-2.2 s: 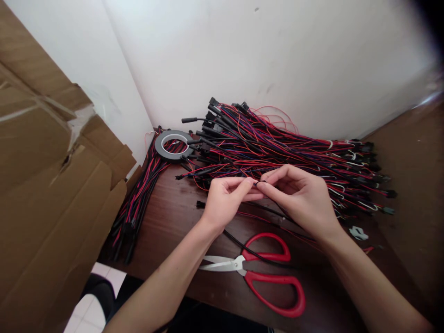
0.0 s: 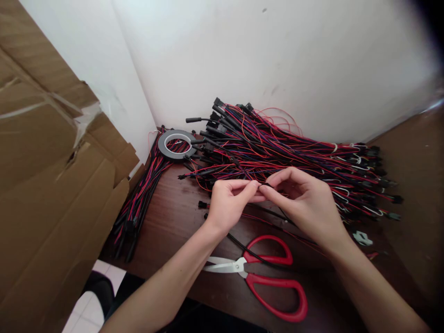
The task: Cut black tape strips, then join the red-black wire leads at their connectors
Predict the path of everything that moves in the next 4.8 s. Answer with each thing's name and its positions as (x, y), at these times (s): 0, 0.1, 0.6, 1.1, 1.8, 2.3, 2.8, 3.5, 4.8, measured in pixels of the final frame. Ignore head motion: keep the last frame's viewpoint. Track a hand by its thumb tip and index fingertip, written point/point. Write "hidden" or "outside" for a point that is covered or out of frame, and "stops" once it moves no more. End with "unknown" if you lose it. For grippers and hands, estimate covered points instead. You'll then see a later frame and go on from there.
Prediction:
red-black wire lead with black tape: (261, 186) (262, 185) (262, 181) (259, 181) (263, 179) (262, 180) (265, 179) (243, 199) (236, 211)
left hand: (272, 181)/(270, 189) (270, 180)/(269, 188) (262, 176)/(263, 180) (258, 174)/(261, 178) (259, 174)/(259, 175) (261, 175)/(261, 177) (260, 175)/(261, 177) (227, 192)/(223, 177) (209, 210)/(211, 210)
right hand: (260, 187)/(268, 189) (261, 187)/(271, 184) (262, 189)/(275, 180) (264, 187)/(263, 192) (268, 189)/(269, 187) (264, 188)/(263, 185) (267, 190)/(270, 188) (257, 204)/(260, 210) (249, 214)/(254, 224)

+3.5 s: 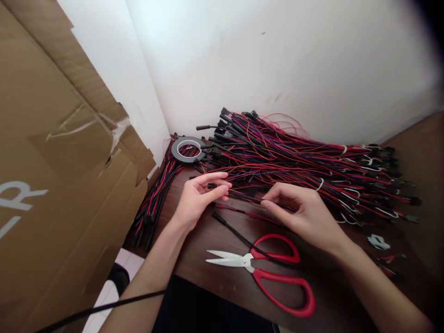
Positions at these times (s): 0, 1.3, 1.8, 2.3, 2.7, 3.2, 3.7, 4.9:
red-black wire lead with black tape: (248, 197) (243, 209) (243, 207) (247, 198) (250, 199) (252, 195) stops
left hand: (233, 189)/(230, 176) (218, 208)/(220, 207) (224, 206)/(227, 200) (240, 200)/(238, 201) (245, 200)/(243, 196) (244, 197)/(241, 196) (248, 197)/(245, 193) (249, 196)/(244, 197)
right hand: (262, 201)/(265, 207) (256, 213)/(261, 222) (256, 211)/(258, 218) (260, 205)/(259, 209) (256, 203)/(255, 205) (263, 196)/(262, 203) (264, 195)/(264, 204) (261, 193)/(259, 206)

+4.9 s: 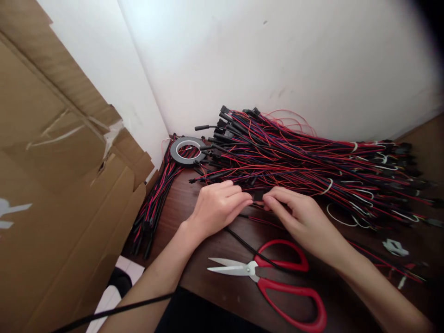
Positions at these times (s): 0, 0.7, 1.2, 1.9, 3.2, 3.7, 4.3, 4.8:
left hand: (252, 200)/(247, 201) (251, 201)/(248, 201) (248, 200)/(249, 190) (246, 197)/(246, 200) (250, 197)/(250, 197) stops
right hand: (265, 197)/(263, 210) (264, 198)/(261, 209) (267, 197)/(266, 209) (264, 200)/(269, 203) (261, 201)/(256, 198) stops

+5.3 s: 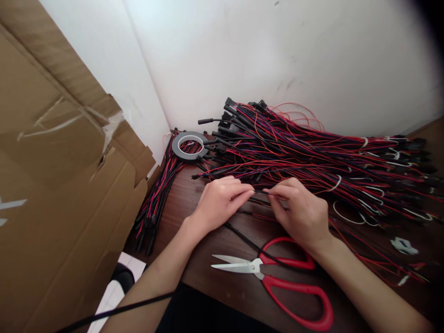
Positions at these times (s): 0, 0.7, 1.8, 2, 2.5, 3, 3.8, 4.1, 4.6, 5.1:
right hand: (270, 192)/(267, 193) (267, 195)/(262, 196) (265, 192)/(264, 193) (266, 191)/(265, 191) (266, 190)/(267, 194) (264, 190)/(258, 185) (267, 192)/(262, 190) (265, 192)/(260, 189) (265, 192)/(257, 195) (264, 191)/(256, 198)

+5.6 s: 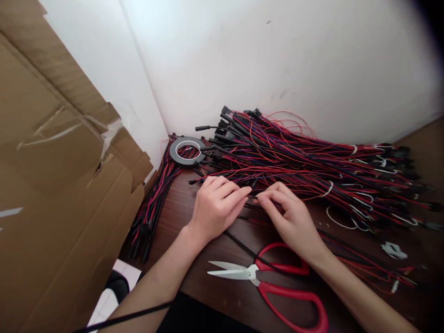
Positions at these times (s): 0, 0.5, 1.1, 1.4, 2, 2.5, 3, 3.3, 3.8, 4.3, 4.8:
red-black wire lead with black tape: (253, 196) (253, 196) (253, 197) (252, 200) (252, 202) (254, 192) (255, 193) (257, 193) (257, 196) (272, 200) (280, 220)
left hand: (248, 197)/(251, 192) (251, 199)/(254, 200) (250, 199)/(251, 196) (251, 198)/(248, 201) (251, 200)/(251, 203) (236, 190)/(242, 182) (235, 189)/(235, 186) (234, 187)/(232, 182) (232, 192)/(239, 191) (225, 189)/(233, 189) (227, 206)/(229, 208)
right hand: (260, 196)/(254, 202) (260, 200)/(253, 200) (260, 200)/(256, 201) (260, 202)/(255, 204) (257, 206)/(252, 206) (268, 198)/(266, 200) (269, 199)/(269, 202) (270, 199)/(271, 207) (268, 201)/(264, 194) (292, 202)/(298, 216) (329, 235)/(323, 235)

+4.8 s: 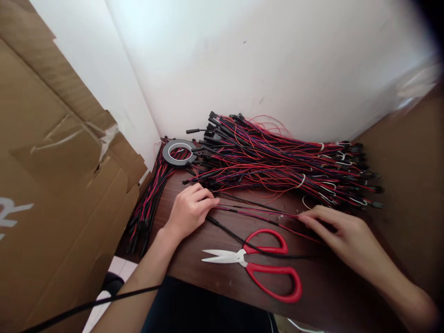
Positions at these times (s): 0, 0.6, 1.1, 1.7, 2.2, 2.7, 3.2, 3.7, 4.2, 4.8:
red-black wire lead with black tape: (264, 210) (260, 217) (261, 213) (244, 204) (241, 209) (242, 207) (247, 209) (245, 212) stops
left hand: (217, 201)/(219, 203) (215, 205)/(220, 206) (215, 205)/(220, 206) (210, 208)/(212, 198) (209, 206)/(211, 201) (209, 204)/(209, 204) (209, 203)/(208, 203) (206, 203)/(208, 203) stops
right hand: (302, 219)/(299, 220) (297, 228)/(298, 232) (298, 218)/(295, 217) (264, 210)/(258, 209) (266, 215)/(260, 215) (267, 212)/(264, 215) (274, 211)/(275, 220) (270, 215)/(275, 227) stops

